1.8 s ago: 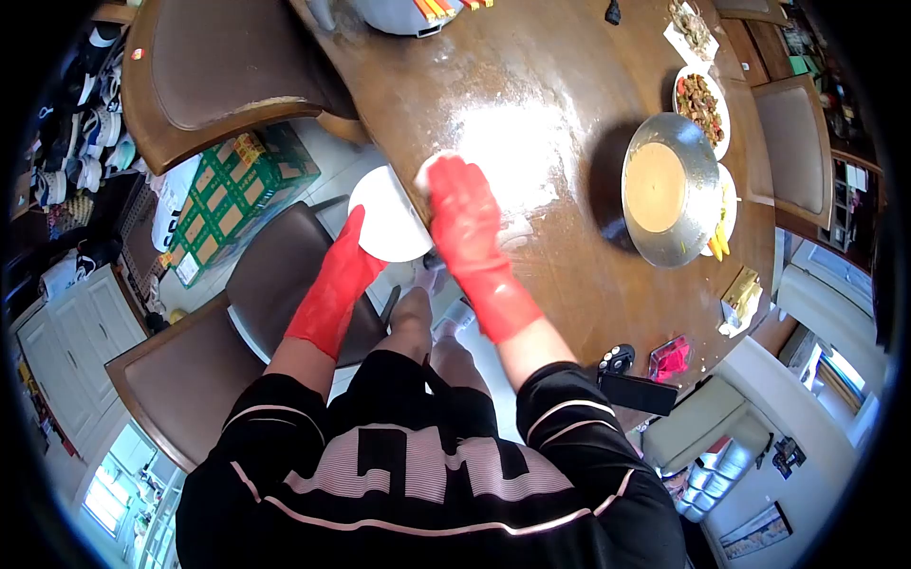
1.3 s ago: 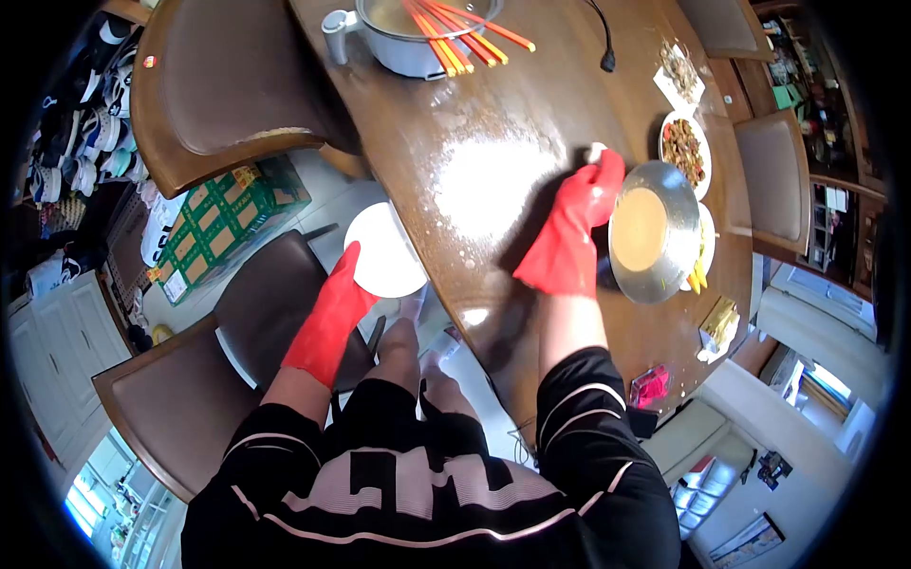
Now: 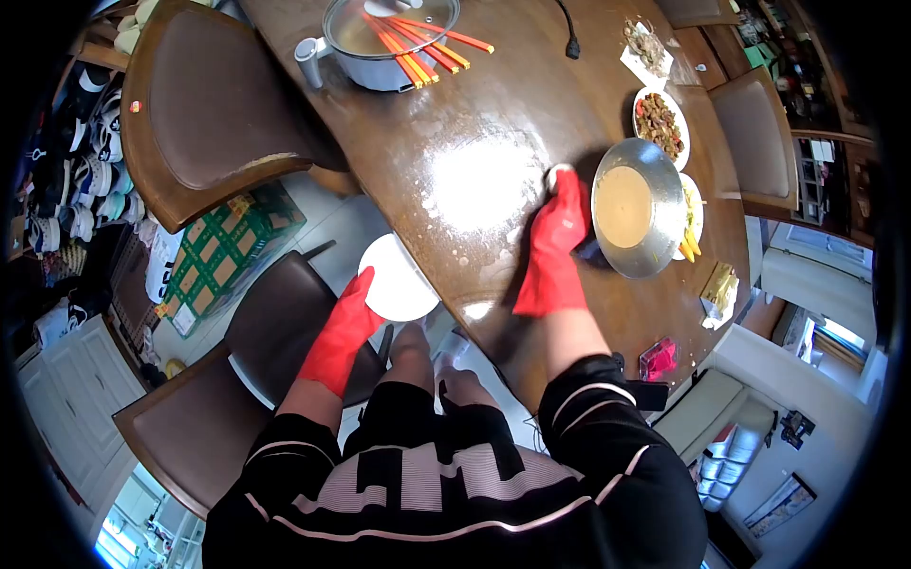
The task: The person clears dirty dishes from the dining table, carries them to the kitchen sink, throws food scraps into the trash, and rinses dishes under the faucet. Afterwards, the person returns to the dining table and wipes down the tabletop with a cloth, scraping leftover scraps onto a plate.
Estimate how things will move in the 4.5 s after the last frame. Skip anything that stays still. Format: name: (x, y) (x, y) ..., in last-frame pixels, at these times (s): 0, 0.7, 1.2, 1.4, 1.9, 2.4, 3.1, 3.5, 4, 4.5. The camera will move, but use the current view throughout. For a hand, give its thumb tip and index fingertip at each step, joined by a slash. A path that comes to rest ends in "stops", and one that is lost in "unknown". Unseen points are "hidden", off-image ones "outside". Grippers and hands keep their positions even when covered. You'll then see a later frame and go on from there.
small white plate: (399, 277) (400, 347) (567, 503) (610, 534) (644, 503) (673, 453) (668, 414) (668, 395) (666, 401) (661, 400)
beige wiping cloth: (559, 176) (520, 402) (602, 552) (608, 562) (650, 523) (724, 433) (726, 313) (714, 340) (685, 401) (692, 264)
left hand: (366, 270)/(378, 266) (374, 331)/(386, 324) (578, 516)/(573, 484) (620, 543)/(615, 520) (651, 500)/(643, 492) (674, 453)/(671, 442) (666, 423)/(658, 413) (662, 401)/(659, 389) (663, 404)/(662, 391) (653, 409)/(651, 395)
right hand: (556, 181)/(556, 175) (530, 420)/(511, 389) (611, 554)/(612, 541) (610, 568)/(620, 553) (655, 529)/(658, 518) (728, 435)/(730, 422) (730, 310)/(725, 301) (714, 344)/(714, 341) (692, 398)/(690, 396) (694, 268)/(691, 261)

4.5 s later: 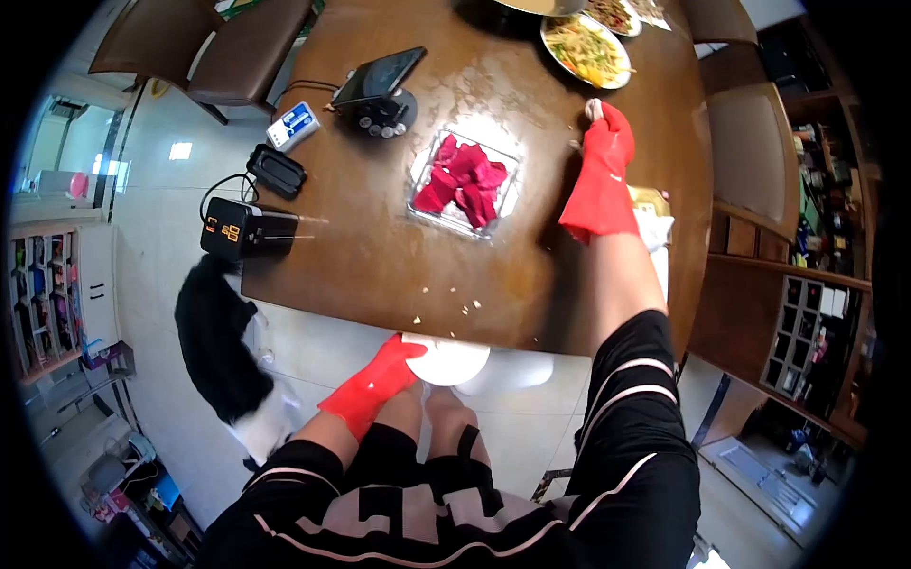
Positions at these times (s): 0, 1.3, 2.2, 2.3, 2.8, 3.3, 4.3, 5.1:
small white plate: (446, 353) (437, 358) (382, 341) (380, 337) (358, 337) (365, 373) (689, 469) (813, 334)
beige wiping cloth: (594, 111) (480, 338) (376, 261) (371, 236) (335, 237) (383, 386) (723, 498) (817, 354)
left hand: (423, 348)/(437, 328) (422, 358)/(435, 334) (362, 348)/(371, 321) (360, 346)/(367, 320) (340, 350)/(348, 320) (347, 390)/(361, 356) (681, 477)/(675, 462) (809, 333)/(803, 321)
right hand: (595, 118)/(594, 107) (489, 353)/(483, 343) (398, 273)/(380, 259) (395, 246)/(378, 232) (348, 245)/(335, 229) (391, 378)/(376, 362) (727, 500)/(733, 486) (821, 355)/(820, 347)

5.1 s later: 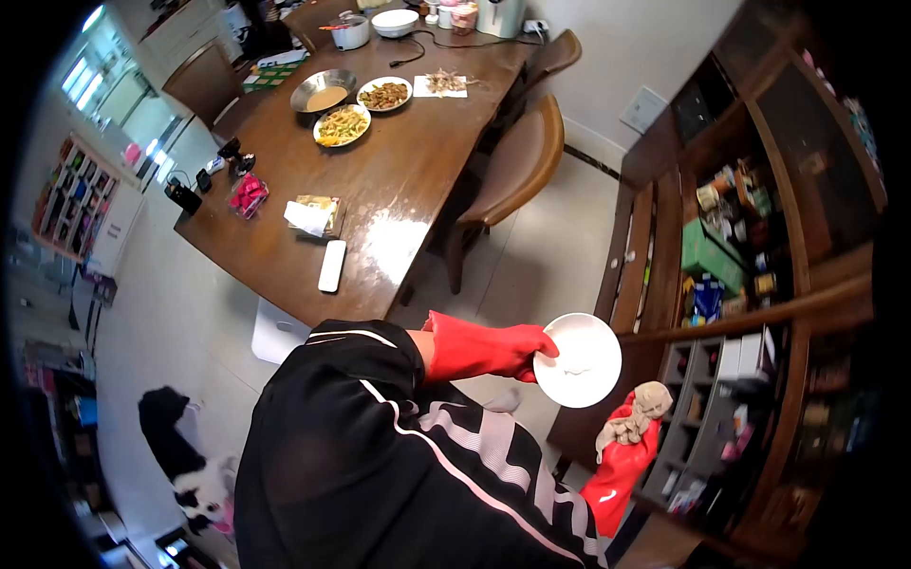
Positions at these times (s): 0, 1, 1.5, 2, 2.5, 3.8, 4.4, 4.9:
small white plate: (576, 360) (452, 122) (447, 126) (444, 118) stops
beige wiping cloth: (636, 414) (589, 19) (512, 5) (480, 25) hidden hidden (462, 32) (462, 32)
left hand: (554, 353)/(564, 344) (450, 126)/(445, 133) (450, 131)/(451, 140) (454, 121)/(456, 130) (465, 90)/(457, 92) (452, 82)/(453, 87) stops
right hand: (649, 417)/(646, 402) (598, 42)/(590, 42) (507, 24)/(497, 28) (472, 41)/(466, 45) (424, 65)/(414, 64) (418, 74)/(415, 73) stops

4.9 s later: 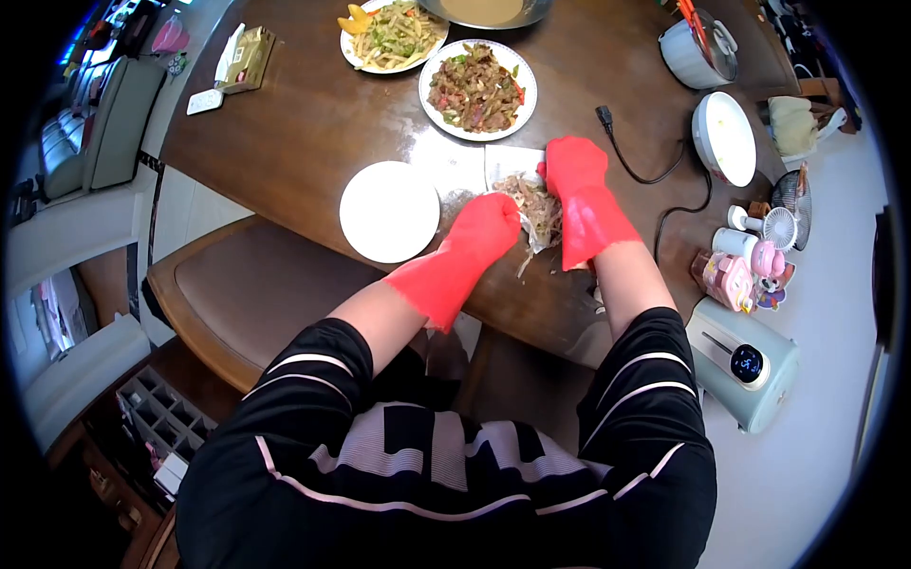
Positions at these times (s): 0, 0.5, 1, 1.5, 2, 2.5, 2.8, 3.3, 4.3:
paper napkin with bone scraps: (524, 199) (527, 202) (528, 201) (533, 199) (533, 206) (539, 202) (542, 197) (542, 194) (536, 189)
left hand: (511, 217)/(510, 217) (516, 214)/(515, 215) (517, 215)/(512, 212) (522, 234)/(523, 231) (519, 236)/(521, 231) (527, 221)/(528, 216) (531, 212)/(532, 206) (531, 205)/(530, 200) (539, 196)/(546, 193)
right hand: (553, 165)/(560, 161) (541, 168)/(546, 167) (542, 167)/(538, 133) (533, 176)/(515, 138) (543, 166)/(530, 157) (555, 175)/(566, 177) (551, 181)/(564, 185) (563, 180)/(573, 181) (551, 183)/(550, 190)

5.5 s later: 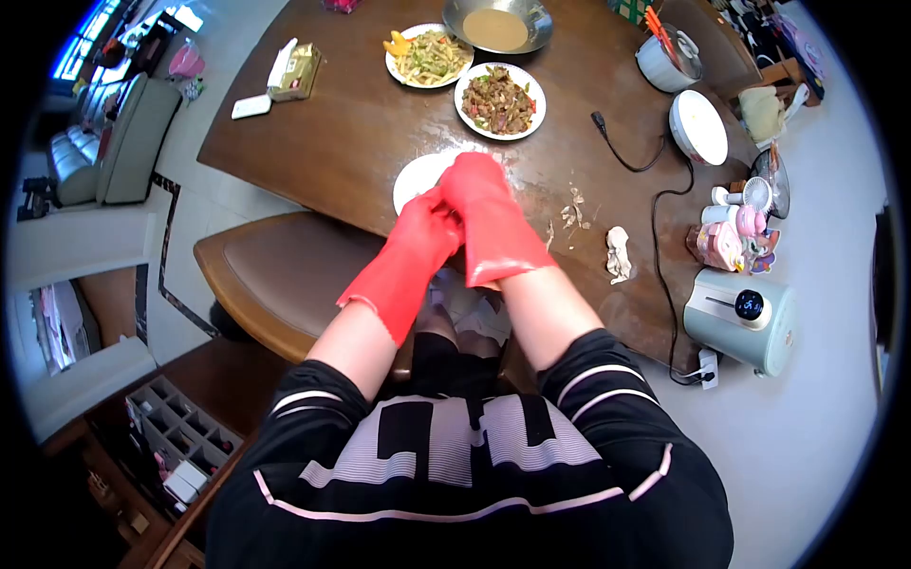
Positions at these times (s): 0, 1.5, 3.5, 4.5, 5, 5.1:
small white plate: (431, 191) (436, 197) (495, 320) (375, 444) (443, 363) (451, 346)
beige wiping cloth: (618, 253) (619, 238) (555, 218) (561, 239) (577, 220) (594, 204)
paper napkin with bone scraps: hidden (435, 193) (500, 314) (372, 440) (440, 360) (448, 346)
left hand: (442, 187)/(458, 182) (414, 203)/(419, 194) (492, 343)/(487, 316) (359, 456)/(357, 436) (419, 373)/(417, 361) (430, 356)/(427, 342)
right hand: (454, 175)/(461, 179) (624, 248)/(635, 241) (558, 221)/(557, 217) (572, 237)/(565, 226) (585, 228)/(584, 217) (604, 211)/(603, 200)

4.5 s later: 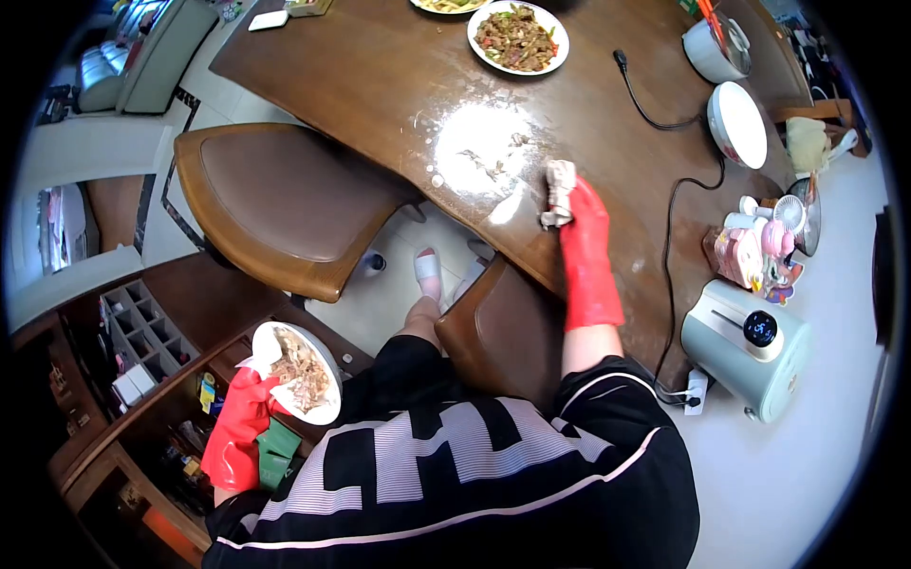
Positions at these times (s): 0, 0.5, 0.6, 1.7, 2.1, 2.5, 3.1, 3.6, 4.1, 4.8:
small white plate: (298, 373) (402, 305) (415, 289) (438, 222) (440, 221) (455, 230) (445, 219) (449, 228) (452, 226) (456, 232)
beige wiping cloth: (559, 192) (581, 175) (605, 163) (431, 193) (519, 182) (525, 195) (409, 231) (441, 234) (505, 203) (517, 206)
paper napkin with bone scraps: (295, 367) (399, 301) (411, 288) (435, 220) (436, 219) (451, 227) (437, 205) (443, 224) (445, 224) (450, 228)
left hand: (275, 380)/(280, 359) (372, 310)/(375, 298) (388, 295)/(390, 280) (427, 237)/(425, 221) (428, 236)/(424, 219) (442, 245)/(437, 229) (433, 228)/(440, 219) (441, 242)/(436, 228) (434, 248)/(429, 236) (438, 248)/(434, 236)
right hand: (572, 192)/(567, 179) (589, 187)/(590, 173) (615, 174)/(615, 162) (447, 205)/(433, 197) (531, 183)/(527, 170) (528, 216)/(526, 196) (434, 233)/(420, 224) (456, 238)/(445, 232) (506, 191)/(498, 176) (518, 232)/(516, 206)

